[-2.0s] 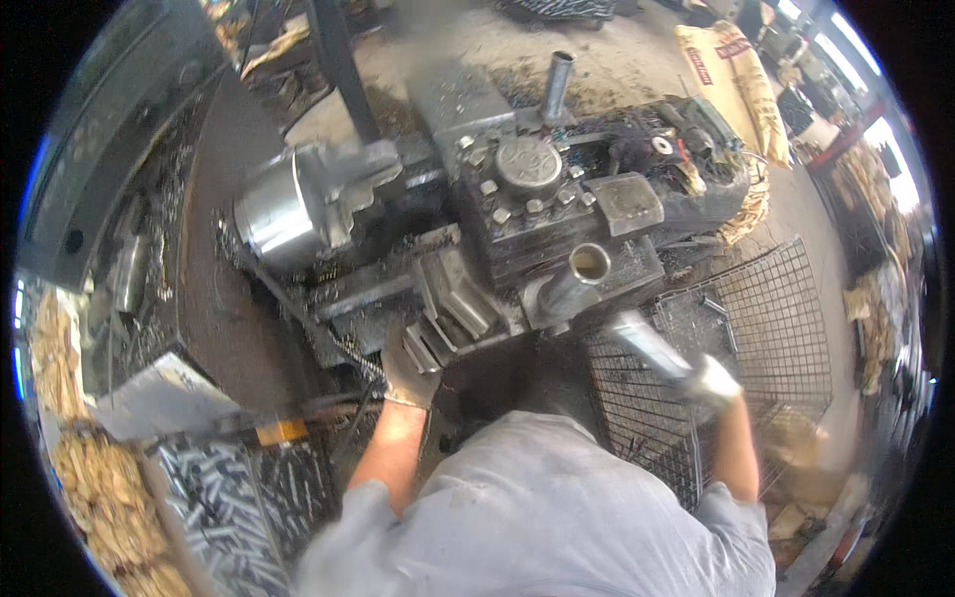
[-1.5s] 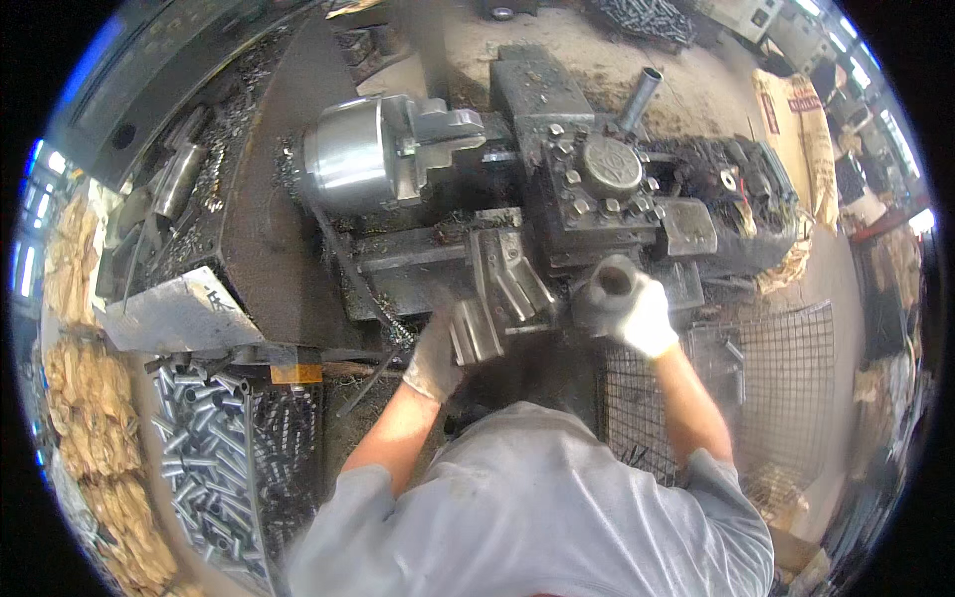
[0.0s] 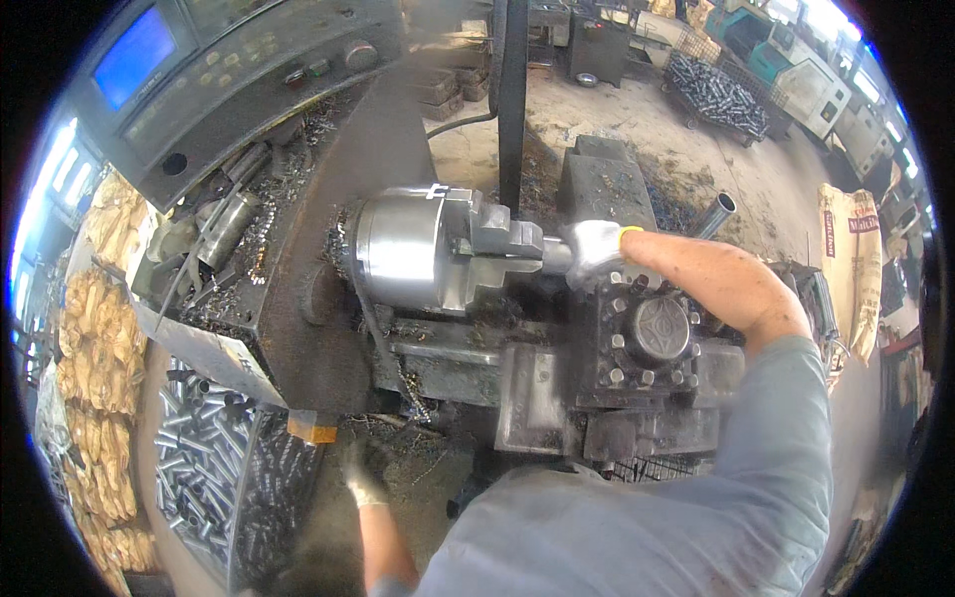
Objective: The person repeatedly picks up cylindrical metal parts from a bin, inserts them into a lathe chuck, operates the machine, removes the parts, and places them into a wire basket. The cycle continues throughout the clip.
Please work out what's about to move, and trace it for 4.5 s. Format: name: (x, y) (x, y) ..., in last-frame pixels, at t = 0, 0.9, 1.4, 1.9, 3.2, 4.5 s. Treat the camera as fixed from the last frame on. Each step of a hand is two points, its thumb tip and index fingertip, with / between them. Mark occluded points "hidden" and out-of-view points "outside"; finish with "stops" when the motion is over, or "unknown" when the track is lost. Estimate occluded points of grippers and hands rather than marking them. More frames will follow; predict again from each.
left hand: (352, 439)/(362, 435) (296, 394)/(273, 379) (339, 147)/(303, 102) outside outside outside
right hand: (575, 288)/(565, 253) (621, 387)/(614, 357) (536, 482)/(528, 460) (419, 540)/(414, 533) (239, 467)/(237, 457) (226, 478)/(235, 480)

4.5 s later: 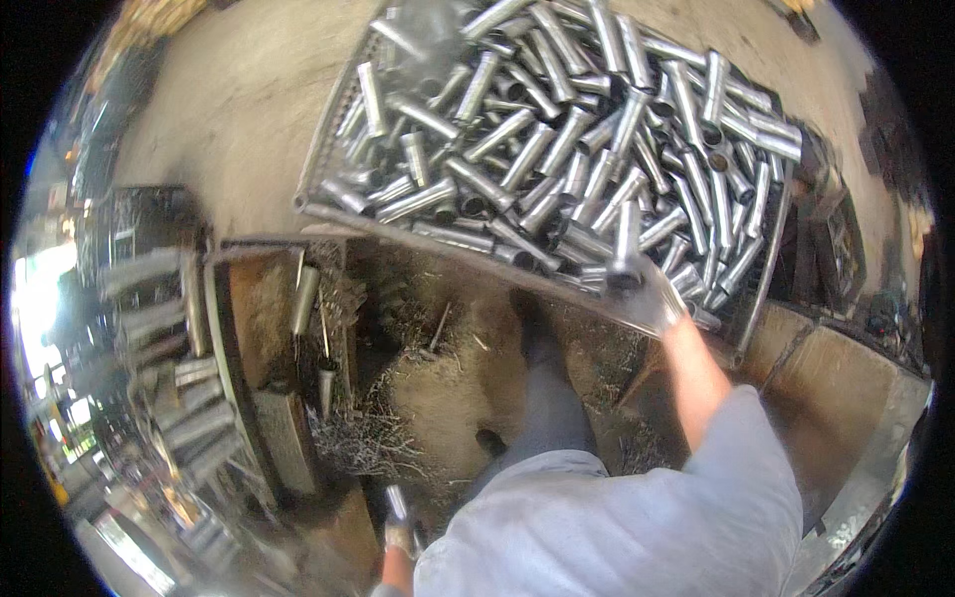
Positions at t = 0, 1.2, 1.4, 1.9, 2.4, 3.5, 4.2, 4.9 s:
flared steel tube: (398, 512) (314, 593) (314, 593) outside outside outside outside outside
flared steel tube: (627, 246) (202, 510) (200, 504) (202, 528) stops
flared steel tube: hidden (264, 583) (264, 583) (263, 582) (235, 560) outside outside outside
split steel sleeve half: hidden hidden hidden hidden (232, 534) (362, 596) outside outside
split steel sleeve half: hidden hidden hidden hidden (223, 518) (339, 573) (339, 573) (325, 588)
left hand: (416, 506)/(405, 506) (320, 576)/(311, 577) (322, 578)/(307, 578) outside (288, 595)/outside (347, 596)/(343, 587) outside outside
right hand: (627, 264)/(613, 262) (209, 513)/(196, 500) (214, 503)/(204, 488) (266, 561)/(264, 550) (239, 540)/(221, 526) (378, 593)/(369, 577) (355, 580)/(342, 576) outside

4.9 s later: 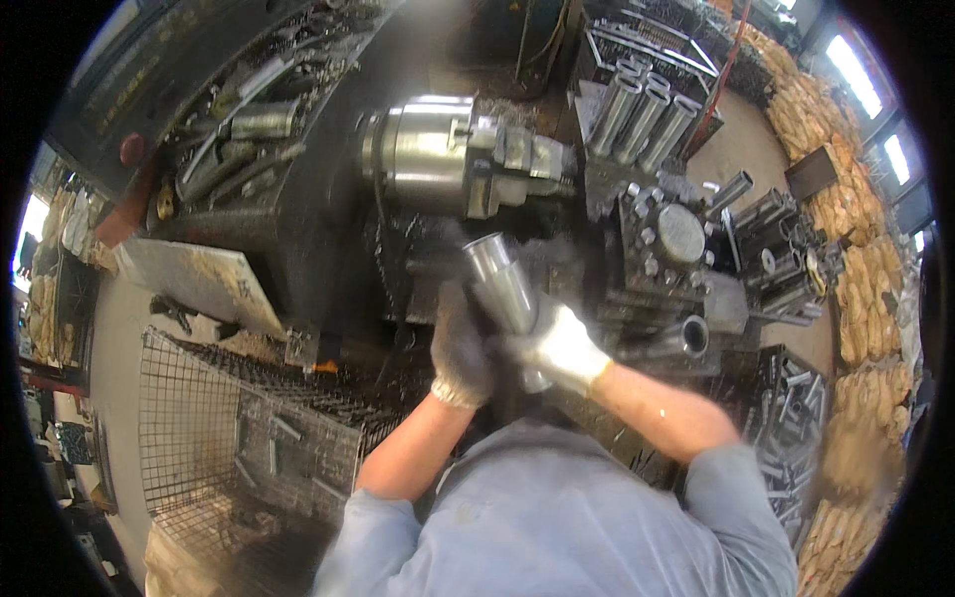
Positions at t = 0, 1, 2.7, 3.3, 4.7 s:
flared steel tube: (507, 306) (576, 173) (565, 169) hidden hidden
flared steel tube: (668, 342) (668, 342) (656, 342) (441, 578) outside
left hand: (435, 284)/(494, 254) (325, 393)/(342, 393) (476, 468)/(467, 461) outside/(465, 595) outside
right hand: (487, 348)/(511, 305) (596, 205)/(589, 179) (663, 363)/(675, 318) (449, 569)/(451, 551) outside

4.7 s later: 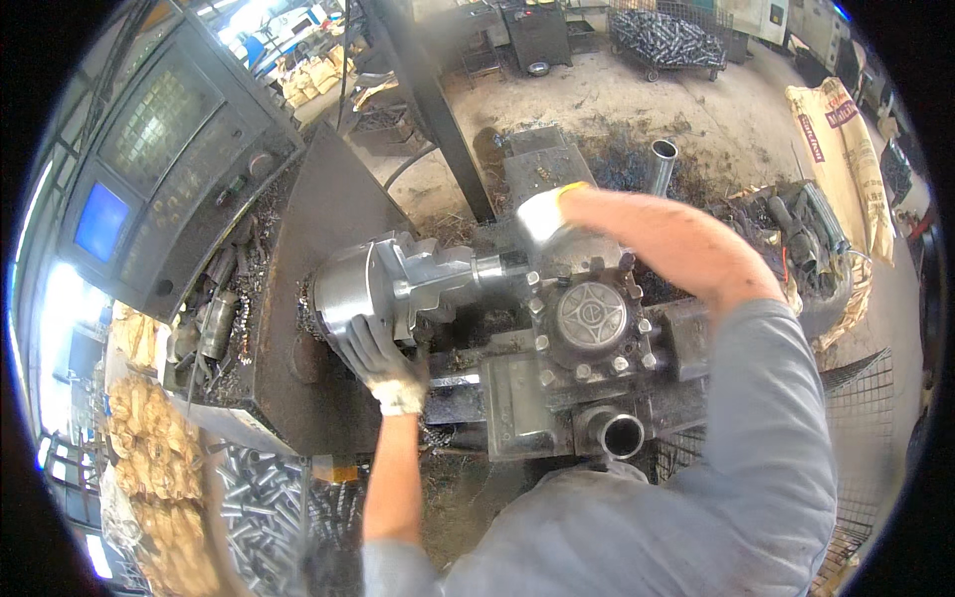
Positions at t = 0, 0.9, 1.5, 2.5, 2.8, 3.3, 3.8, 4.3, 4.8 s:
flared steel tube: (485, 270) (481, 266) (526, 213) (763, 493) hidden hidden hidden hidden hidden
flared steel tube: (612, 433) (612, 433) (612, 433) (612, 433) (617, 428) (442, 449) (425, 359) (498, 263) (490, 252)
split steel sleeve half: hidden hidden (544, 221) (474, 451) (484, 461) (441, 450) (483, 381) hidden hidden
split steel sleeve half: hidden hidden (542, 197) (523, 433) (523, 433) (528, 411) (486, 341) hidden hidden
left hand: (412, 333)/(370, 312) (377, 274)/(345, 234) (393, 269)/(359, 230) (453, 420)/(478, 421) (454, 428)/(496, 434) (426, 407)/(457, 409) (509, 375)/(515, 360) (431, 437)/(432, 426) (339, 485)/(348, 486)
right hand: (556, 240)/(558, 233) (517, 292)/(510, 268) (584, 235)/(570, 189) (747, 536)/(773, 520) (608, 440)/(628, 414) (519, 425)/(538, 410) (488, 398)/(468, 314) (531, 292)/(520, 257) (506, 279)/(480, 239)

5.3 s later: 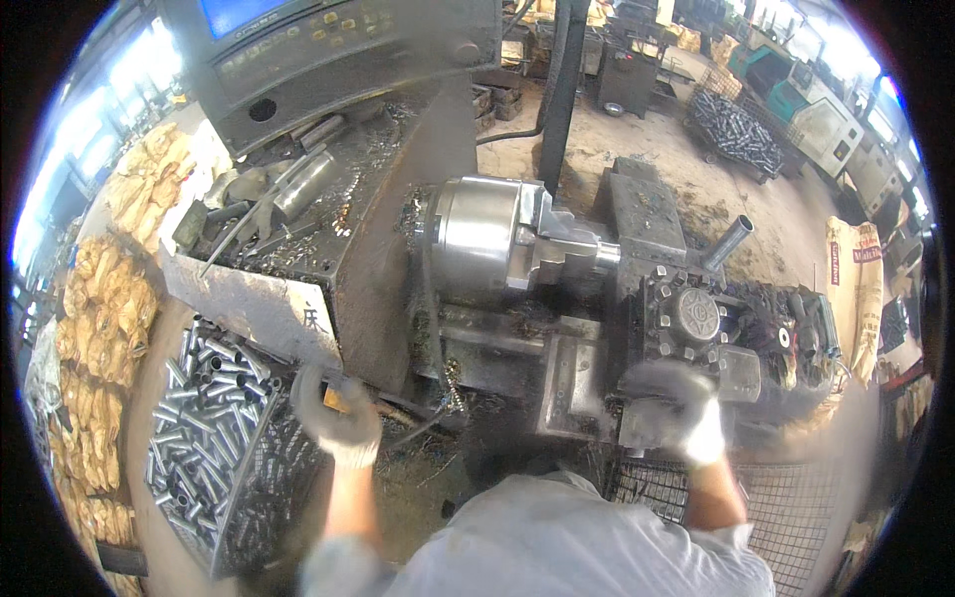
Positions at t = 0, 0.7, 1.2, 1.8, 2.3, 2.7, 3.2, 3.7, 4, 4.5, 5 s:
flared steel tube: hidden hidden hidden hidden hidden hidden (203, 467) (214, 571) outside outside hidden
flared steel tube: hidden hidden hidden hidden hidden hidden hidden hidden (221, 478) outside hidden
left hand: (346, 378)/(313, 364) (494, 290)/(487, 260) outside outside outside (293, 570)/(300, 570) (241, 540)/(241, 541) (247, 571)/(246, 576) outside outside outside
right hand: (642, 401)/(637, 373) (560, 470)/(551, 452) (421, 569)/(410, 562) outside (274, 558)/(271, 550) (237, 463)/(243, 455) (221, 463)/(229, 461) (276, 494)/(283, 483) (226, 463)/(232, 457) outside outside

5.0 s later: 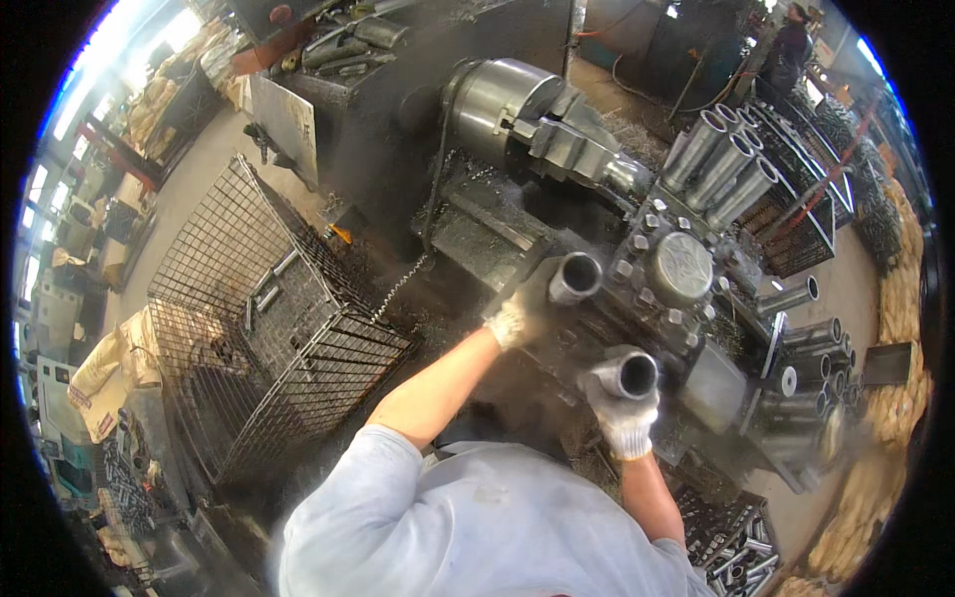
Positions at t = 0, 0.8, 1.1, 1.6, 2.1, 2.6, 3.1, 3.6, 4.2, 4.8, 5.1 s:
flared steel tube: (618, 173) (614, 169) (623, 183) (697, 183) (489, 247) (513, 342) (613, 410) (613, 375) stops
flared steel tube: (622, 376) (622, 370) (622, 370) (622, 370) (622, 370) (622, 370) (570, 345) (427, 298) (470, 260) (658, 168) (621, 174)
split steel sleeve half: hidden hidden hidden (699, 205) (501, 289) (475, 318) (516, 297) (424, 300) (469, 280) hidden hidden
split steel sleeve half: hidden hidden hidden (705, 193) (523, 269) (528, 314) (523, 308) (518, 302) (492, 276) (666, 178) hidden
spiral metal shaving: (400, 287) (406, 277) (538, 4) hidden hidden hidden hidden hidden hidden hidden hidden
left hand: (570, 306)/(569, 261) (382, 327)/(374, 320) (508, 139)/(496, 89) (520, 151)/(535, 78) (496, 219)/(537, 226) (481, 281)/(503, 291) (567, 380)/(573, 320) (412, 246)/(459, 274) (442, 230)/(489, 243) (481, 253)/(486, 240) (370, 293)/(372, 299)
right hand: (591, 375)/(613, 354) (617, 201)/(630, 171) (631, 212)/(623, 217) (719, 232)/(729, 202) (515, 317)/(564, 243) (487, 379)/(506, 373) (579, 426)/(612, 387) (546, 407)/(556, 389) (454, 299)/(503, 286) (693, 197)/(688, 172) (620, 218)/(632, 195)

